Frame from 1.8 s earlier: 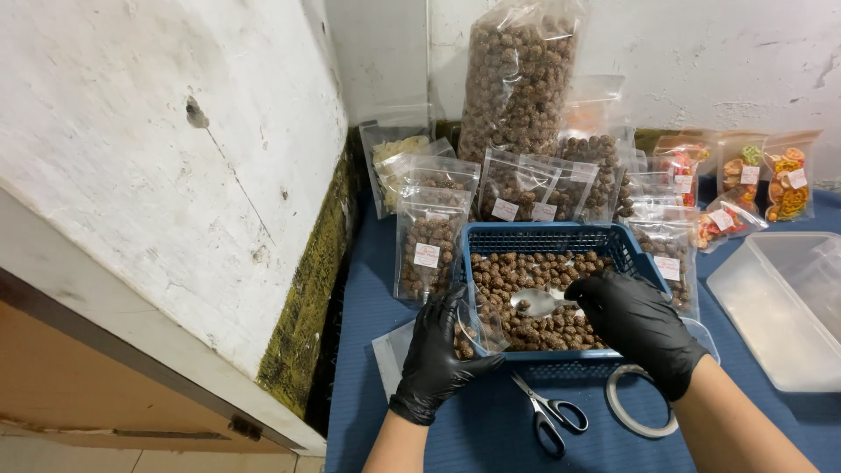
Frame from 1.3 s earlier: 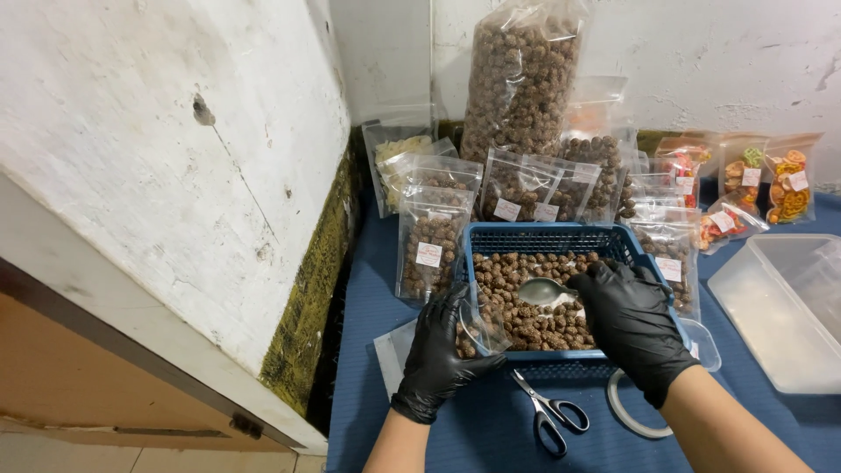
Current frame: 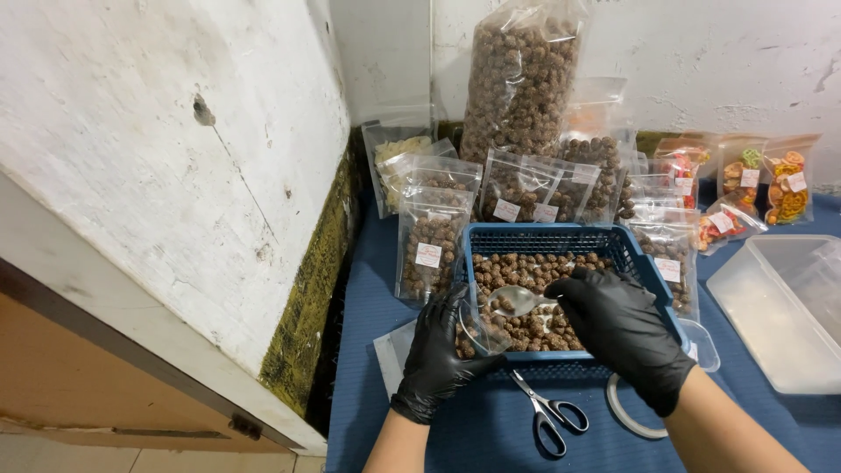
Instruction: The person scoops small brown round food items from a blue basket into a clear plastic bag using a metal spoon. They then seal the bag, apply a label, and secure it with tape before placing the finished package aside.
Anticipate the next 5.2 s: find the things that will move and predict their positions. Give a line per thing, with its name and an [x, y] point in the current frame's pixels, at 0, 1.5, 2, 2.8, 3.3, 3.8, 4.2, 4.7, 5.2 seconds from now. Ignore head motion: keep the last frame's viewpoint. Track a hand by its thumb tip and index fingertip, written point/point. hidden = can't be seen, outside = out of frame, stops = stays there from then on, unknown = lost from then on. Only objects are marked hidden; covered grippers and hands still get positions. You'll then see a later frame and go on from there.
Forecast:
metal spoon: [528, 301] [540, 311] [514, 297] [618, 339] stops
clear plastic zip bag: [472, 334] [472, 333] [473, 333] [478, 327] [491, 313] [486, 362] [492, 360] [488, 347] [496, 343]
left hand: [503, 355]/[465, 286] [502, 354]/[467, 285] [503, 354]/[467, 286] [520, 355]/[454, 290] [515, 353]/[447, 295] [428, 350]/[401, 283] [489, 362]/[490, 331] [489, 340]/[491, 327] [494, 339]/[496, 340]
right hand: [565, 299]/[547, 290] [577, 309]/[559, 306] [553, 308]/[531, 285] [520, 367]/[512, 329] [532, 322]/[523, 298] [541, 348]/[531, 340] [535, 335]/[527, 323] [536, 331]/[547, 285] [524, 349]/[510, 337]

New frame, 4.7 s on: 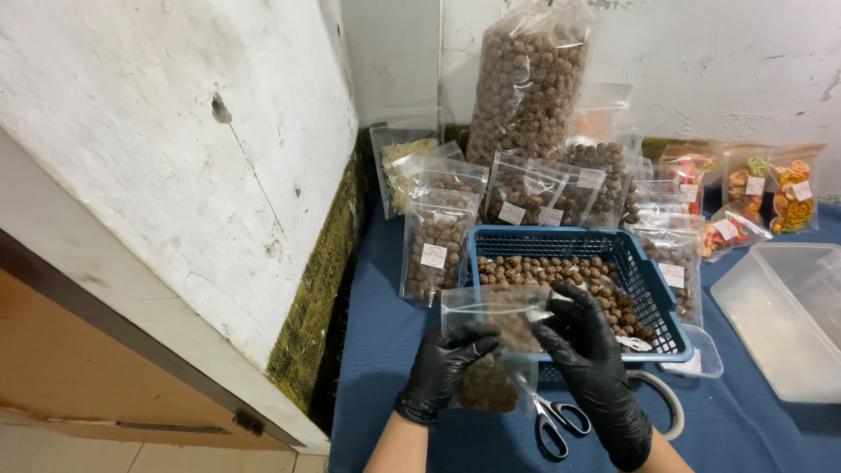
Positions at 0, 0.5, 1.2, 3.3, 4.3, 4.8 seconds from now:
metal spoon: [626, 342] [626, 342] [626, 342] [585, 296] [628, 272] [610, 274]
clear plastic zip bag: [493, 348] [501, 345] [536, 325] hidden [494, 314] [491, 317]
left hand: [493, 341]/[496, 328] [499, 341]/[500, 342] [507, 350]/[495, 355] unknown
right hand: [541, 333]/[553, 287] [528, 351]/[515, 339] [536, 351]/[527, 344] [595, 321]/[584, 320] [649, 295]/[634, 287] [638, 293]/[620, 287]

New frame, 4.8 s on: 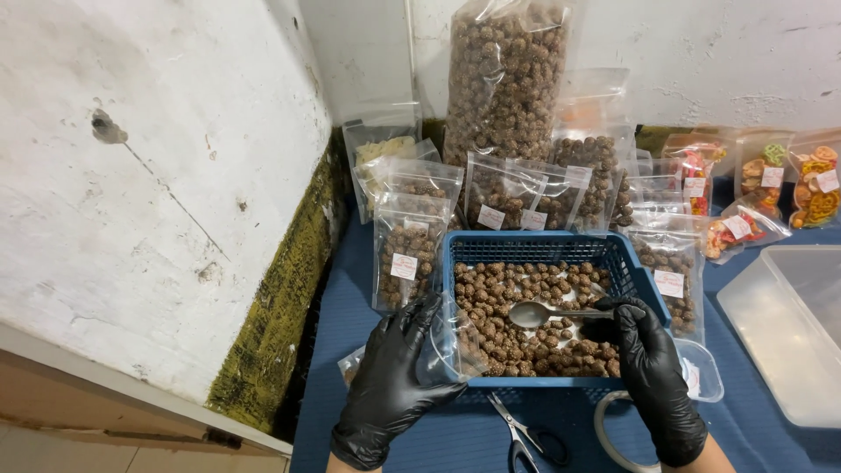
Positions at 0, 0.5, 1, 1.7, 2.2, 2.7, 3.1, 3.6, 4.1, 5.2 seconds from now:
metal spoon: [560, 314] [560, 315] [568, 314] [584, 312] [572, 335] [571, 322] [577, 308] [593, 327] [578, 325] [571, 330]
clear plastic zip bag: [449, 344] [451, 345] [464, 348] [471, 348] stops
left hand: [466, 387]/[435, 297] [466, 387]/[433, 300] [483, 393]/[453, 302] [486, 396]/[456, 306] stops
right hand: [620, 314]/[601, 305] [614, 315]/[590, 305] [635, 306]/[603, 300] [645, 314]/[622, 306] [628, 312]/[601, 311] [648, 309]/[620, 312] [653, 324]/[631, 310] [646, 309]/[623, 310] [646, 308]/[621, 312] [623, 310]/[601, 312]

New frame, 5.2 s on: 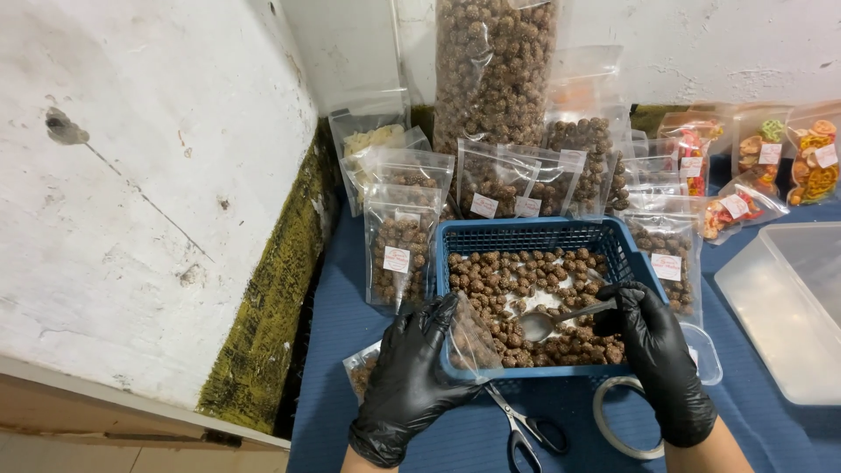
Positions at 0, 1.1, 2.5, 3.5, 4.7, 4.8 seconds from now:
right hand: [620, 295]/[597, 298] [638, 300]/[614, 295] [646, 310]/[625, 297] [654, 294]/[625, 291] [630, 299]/[604, 294] [645, 298]/[620, 292]

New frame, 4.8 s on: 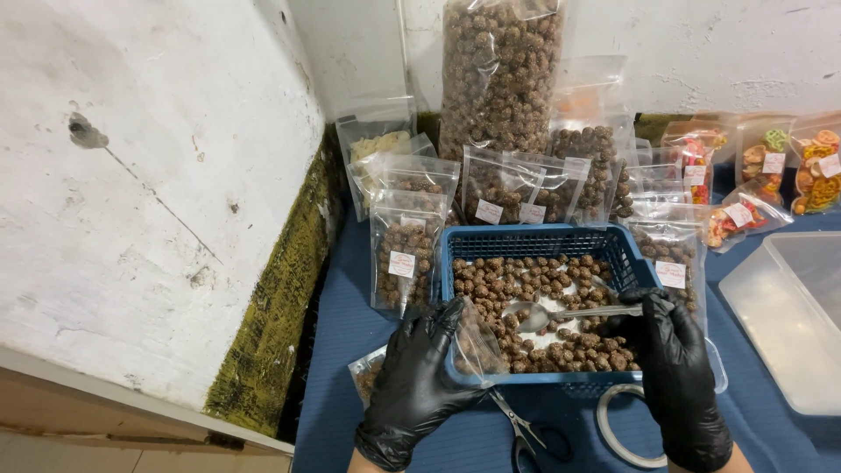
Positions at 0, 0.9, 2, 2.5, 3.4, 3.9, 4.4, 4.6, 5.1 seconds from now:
metal spoon: [568, 315] [560, 320] [616, 307] [594, 319] [569, 320] [563, 311] [561, 304] [557, 310] [554, 315]
right hand: [649, 305]/[624, 299] [612, 309]/[590, 304] [652, 319]/[637, 302] [643, 320]/[628, 304] [633, 300]/[610, 302] [651, 303]/[624, 298] [623, 308]/[604, 299] [620, 305]/[599, 299] [630, 303]/[602, 298]

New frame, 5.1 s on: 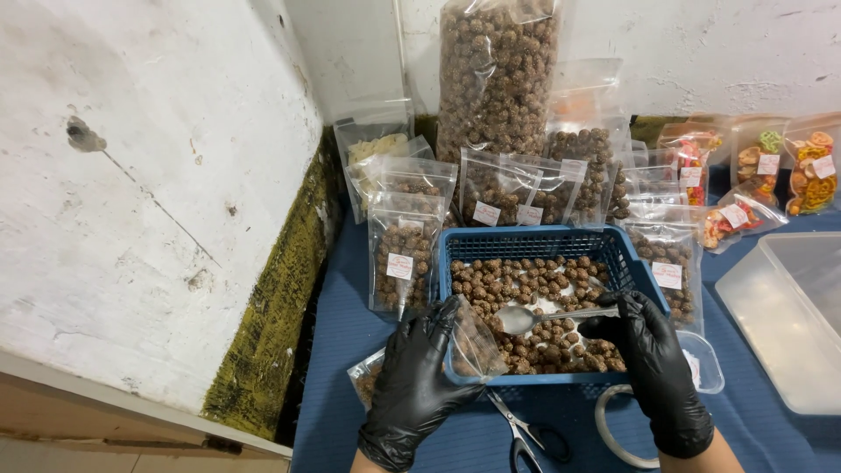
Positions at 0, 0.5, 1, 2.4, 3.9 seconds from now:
metal spoon: [552, 317] [558, 313] [535, 330] [552, 325] [567, 333]
clear plastic zip bag: [470, 346] [465, 343] [452, 344] [467, 345] [467, 346]
left hand: [489, 382]/[456, 300] [486, 377]/[453, 294] [473, 379]/[435, 297] [484, 383]/[448, 301] [489, 383]/[451, 300]
right hand: [627, 304]/[599, 300] [640, 309]/[615, 303] [602, 311]/[580, 311] [614, 307]/[591, 302] [633, 299]/[607, 305]

